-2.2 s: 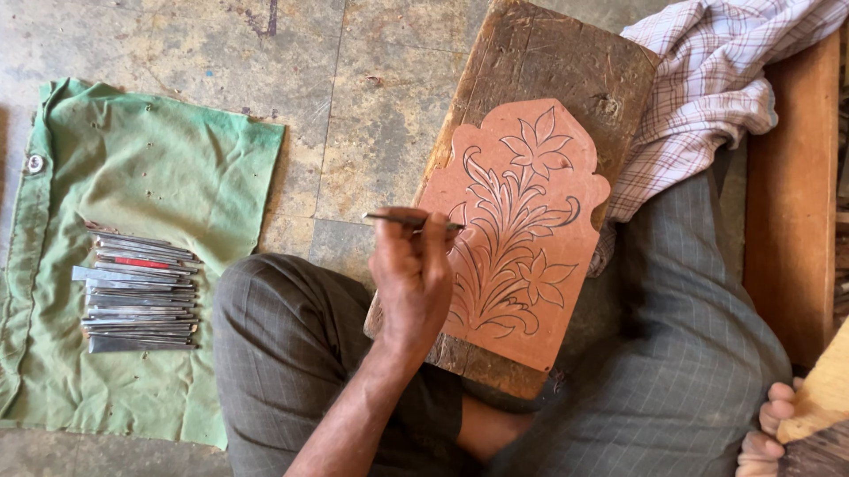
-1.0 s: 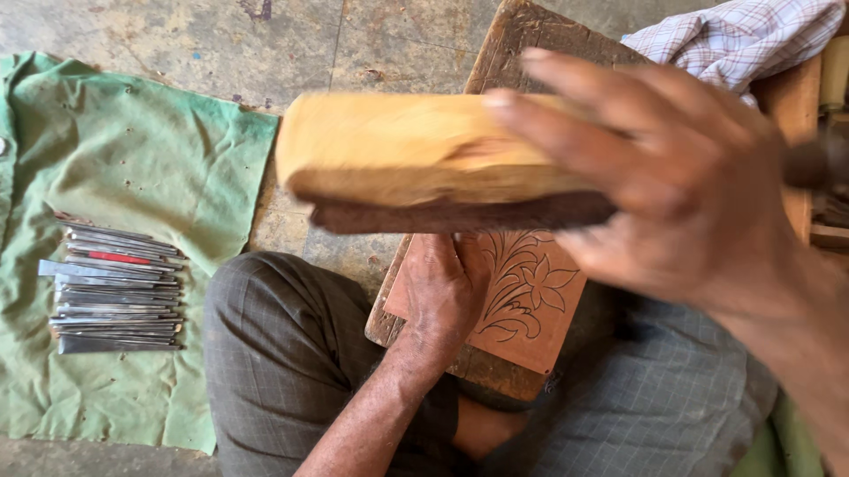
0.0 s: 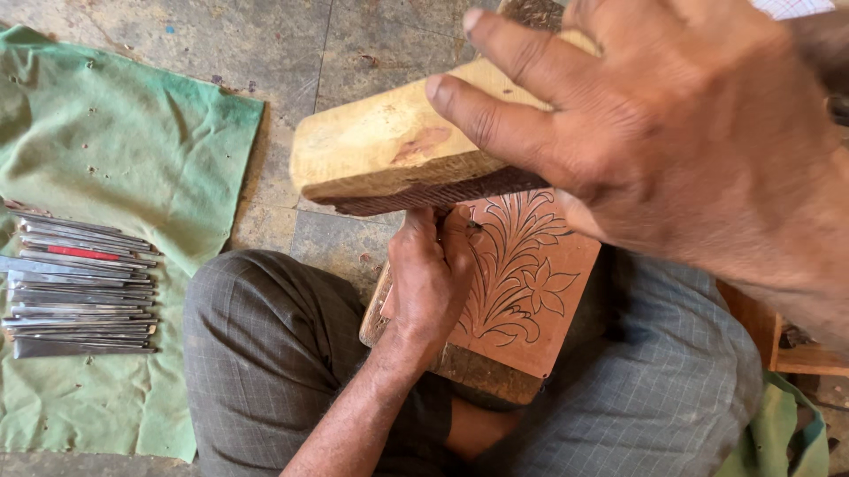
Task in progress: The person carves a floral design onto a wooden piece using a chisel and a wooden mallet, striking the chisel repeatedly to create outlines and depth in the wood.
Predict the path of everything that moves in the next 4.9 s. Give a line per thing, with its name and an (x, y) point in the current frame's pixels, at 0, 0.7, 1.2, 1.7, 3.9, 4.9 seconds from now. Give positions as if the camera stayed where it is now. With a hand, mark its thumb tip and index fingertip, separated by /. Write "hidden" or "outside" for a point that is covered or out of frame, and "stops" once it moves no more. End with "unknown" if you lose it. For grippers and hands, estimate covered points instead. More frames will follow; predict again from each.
thin metal chisel: (448, 217) (446, 197) (450, 194) (451, 189) (478, 185) (487, 185)
two-tone wooden mallet: (491, 133) (494, 79) (521, 81) (531, 76) hidden (626, 75)
left hand: (457, 209)/(447, 216) (461, 204)/(450, 208) (464, 202)/(454, 206) (466, 200)/(457, 202) (489, 207)/(477, 200) (495, 211)/(485, 206)
right hand: (542, 172)/(457, 81) (558, 183)/(492, 55) (583, 153)/(519, 25) (585, 147)/(554, 14) unknown

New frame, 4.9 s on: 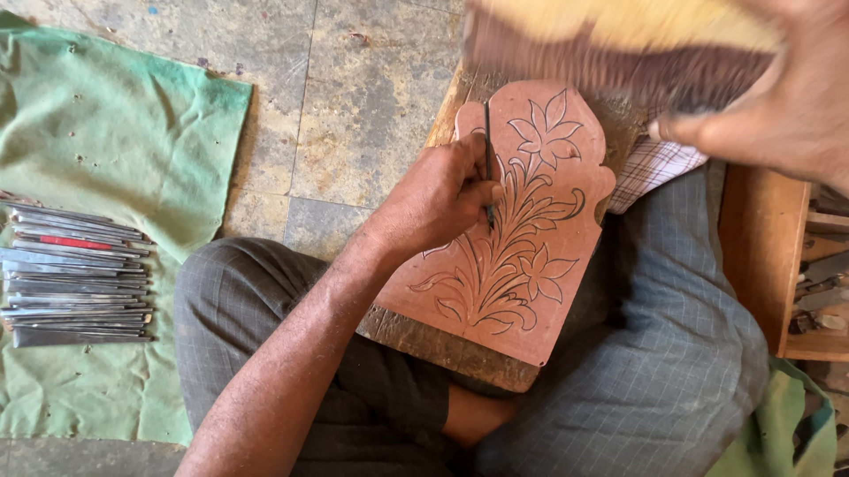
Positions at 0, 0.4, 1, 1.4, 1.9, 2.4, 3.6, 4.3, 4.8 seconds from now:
thin metal chisel: (488, 163) (494, 165) (501, 167) (503, 171) (504, 171) (505, 197) (334, 279) (486, 52) outside
two-tone wooden mallet: (637, 42) (694, 42) (684, 57) (640, 92) (673, 77) (679, 112) (752, 373) (756, 342) (745, 337)
floral carved panel on wooden base block: (517, 199) (517, 199) (517, 199) (517, 199) (517, 199) (517, 199) (517, 199) (517, 199) (482, 154)
left hand: (496, 190)/(486, 185) (500, 191)/(487, 183) (506, 195)/(493, 183) (507, 194)/(494, 185) (508, 196)/(497, 188) (508, 211)/(499, 198) (336, 283)/(353, 280) (340, 93)/(341, 93) outside
right hand: (650, 127)/(660, 8) (650, 129)/outside (665, 144)/(699, 8) (661, 176)/(665, 50) (659, 166)/(688, 29) (663, 202)/(705, 75) (785, 393)/(725, 350) (768, 327)/(720, 348) (755, 318)/(714, 320)

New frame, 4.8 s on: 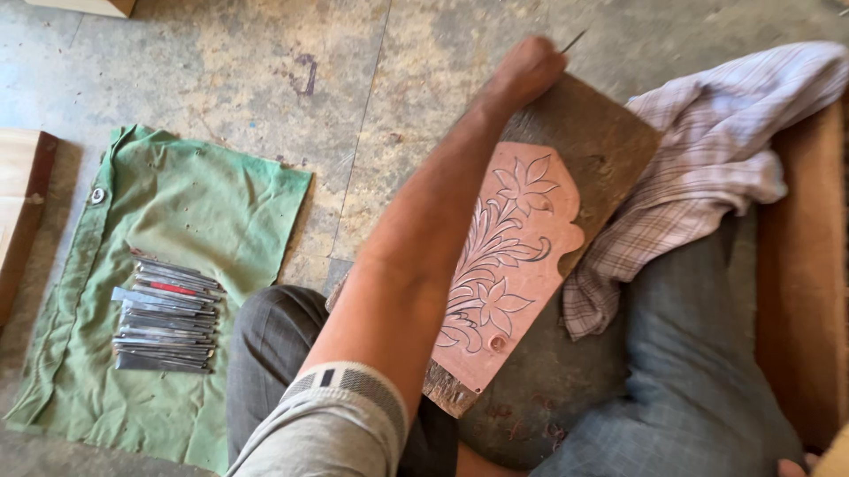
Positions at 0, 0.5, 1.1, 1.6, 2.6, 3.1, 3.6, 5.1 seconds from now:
thin metal chisel: (556, 57) (575, 57) (481, 161) (379, 274) (418, 281) (422, 284) (426, 281) hidden
two-tone wooden mallet: (836, 458) (826, 475) outside outside outside outside (613, 296) (381, 198)
floral carved panel on wooden base block: (504, 232) (502, 235) (515, 256) (495, 270) stops
left hand: (566, 50)/(557, 57) (578, 61)/(571, 64) (608, 86)/(599, 95) (397, 269)/(389, 266) (437, 273)/(430, 274) (438, 272)/(432, 279) (445, 274)/(441, 279) (436, 261)/(441, 264)

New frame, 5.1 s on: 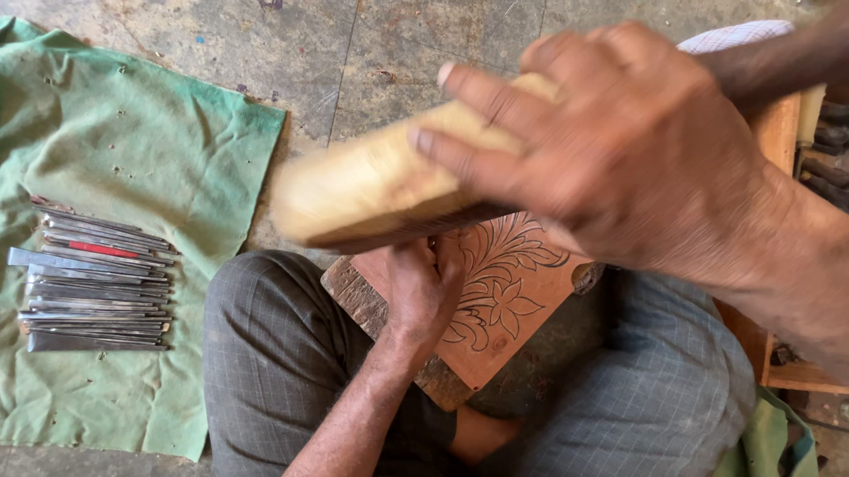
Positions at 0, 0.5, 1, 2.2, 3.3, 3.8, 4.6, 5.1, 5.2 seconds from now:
thin metal chisel: hidden (451, 223) (453, 210) (458, 179) (472, 175) (483, 174) (497, 175) stops
two-tone wooden mallet: (478, 162) (466, 135) (499, 116) (538, 73) (575, 76) (625, 61) (651, 84) (644, 112) (668, 94)
left hand: (448, 227)/(452, 229) (457, 216)/(450, 225) (460, 202)/(454, 207) (476, 189)/(464, 194) (484, 191)/(472, 189) (490, 193)/(482, 187) (503, 198)/(494, 190) stops
right hand: (480, 163)/(429, 127) (502, 145)/(448, 88) (539, 166)/(484, 68) (578, 142)/(565, 25) (639, 124)/(643, 30) (639, 136)/(649, 37) (659, 156)/(669, 50) (653, 180)/(668, 64) (661, 177)/(680, 52)

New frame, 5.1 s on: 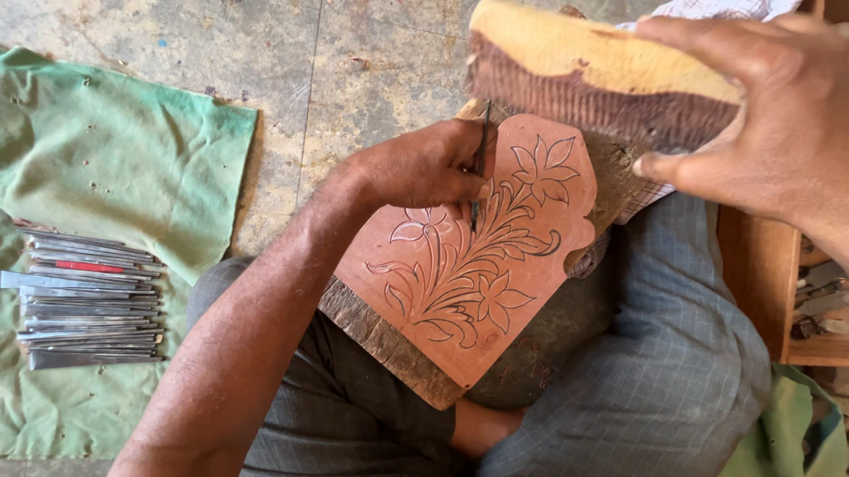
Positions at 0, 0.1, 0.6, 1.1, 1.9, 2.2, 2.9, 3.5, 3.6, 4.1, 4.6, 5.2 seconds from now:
thin metal chisel: (480, 164) (483, 161) (493, 165) (498, 166) (504, 170) (507, 174) (506, 191) (348, 175) (339, 238) (445, 340) (544, 435) (365, 280)
two-tone wooden mallet: (624, 80) (647, 57) (646, 93) (689, 84) (690, 99) (694, 109) (655, 161) (771, 340) (774, 387) (759, 441) (757, 433) (748, 420)
left hand: (484, 184)/(477, 176) (486, 184)/(478, 176) (494, 190)/(485, 177) (497, 191)/(491, 178) (500, 197)/(494, 182) (502, 203)/(497, 185) (491, 216)/(496, 200) (366, 205)/(358, 196) (352, 254)/(346, 246) (486, 412)/(474, 395) (541, 463)/(526, 449) (386, 289)/(368, 278)
right hand: (638, 153)/(646, 23) (645, 150)/(657, 9) (651, 172)/(673, 36) (666, 179)/(707, 45) (656, 193)/(698, 71) (655, 197)/(686, 89) (639, 237)/(670, 142) (792, 325)/(776, 286) (818, 344)/(786, 311) (806, 387)/(782, 366) (805, 386)/(775, 359) (798, 376)/(769, 351)

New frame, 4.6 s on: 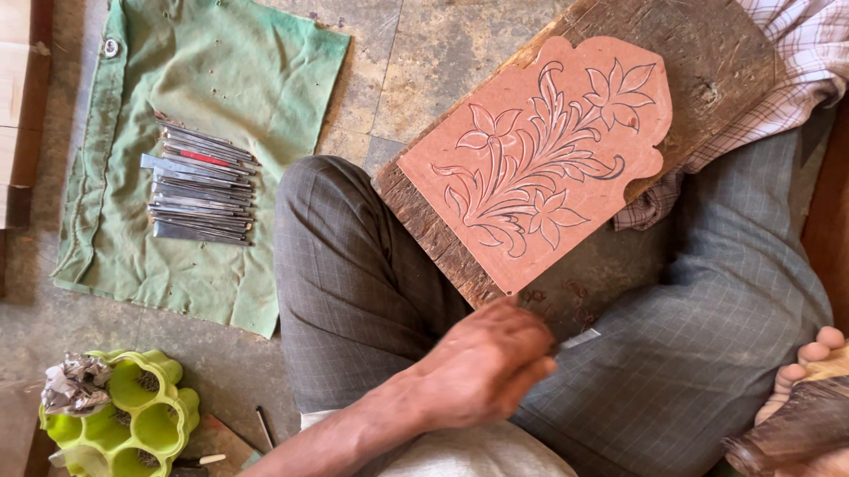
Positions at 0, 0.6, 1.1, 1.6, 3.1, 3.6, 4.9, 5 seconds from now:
thin metal chisel: (557, 347) (411, 185) (414, 174) (422, 178) hidden hidden hidden hidden
two-tone wooden mallet: (803, 424) (795, 411) (799, 386) (506, 91) (373, 152) (367, 167) (396, 135) (388, 141)
left hand: (550, 369)/(538, 358) (429, 195)/(414, 184) (430, 184)/(416, 172) (436, 189)/(418, 179) (433, 212)/(429, 216) (434, 228)/(426, 216) (435, 213)/(435, 208) (436, 209)/(435, 206)
right hand: outside/(840, 350) outside/(834, 341) (845, 349)/(801, 328) (552, 148)/(517, 44) (393, 158)/(331, 127) (384, 181)/(318, 163) (398, 156)/(339, 132) (408, 154)/(345, 126)

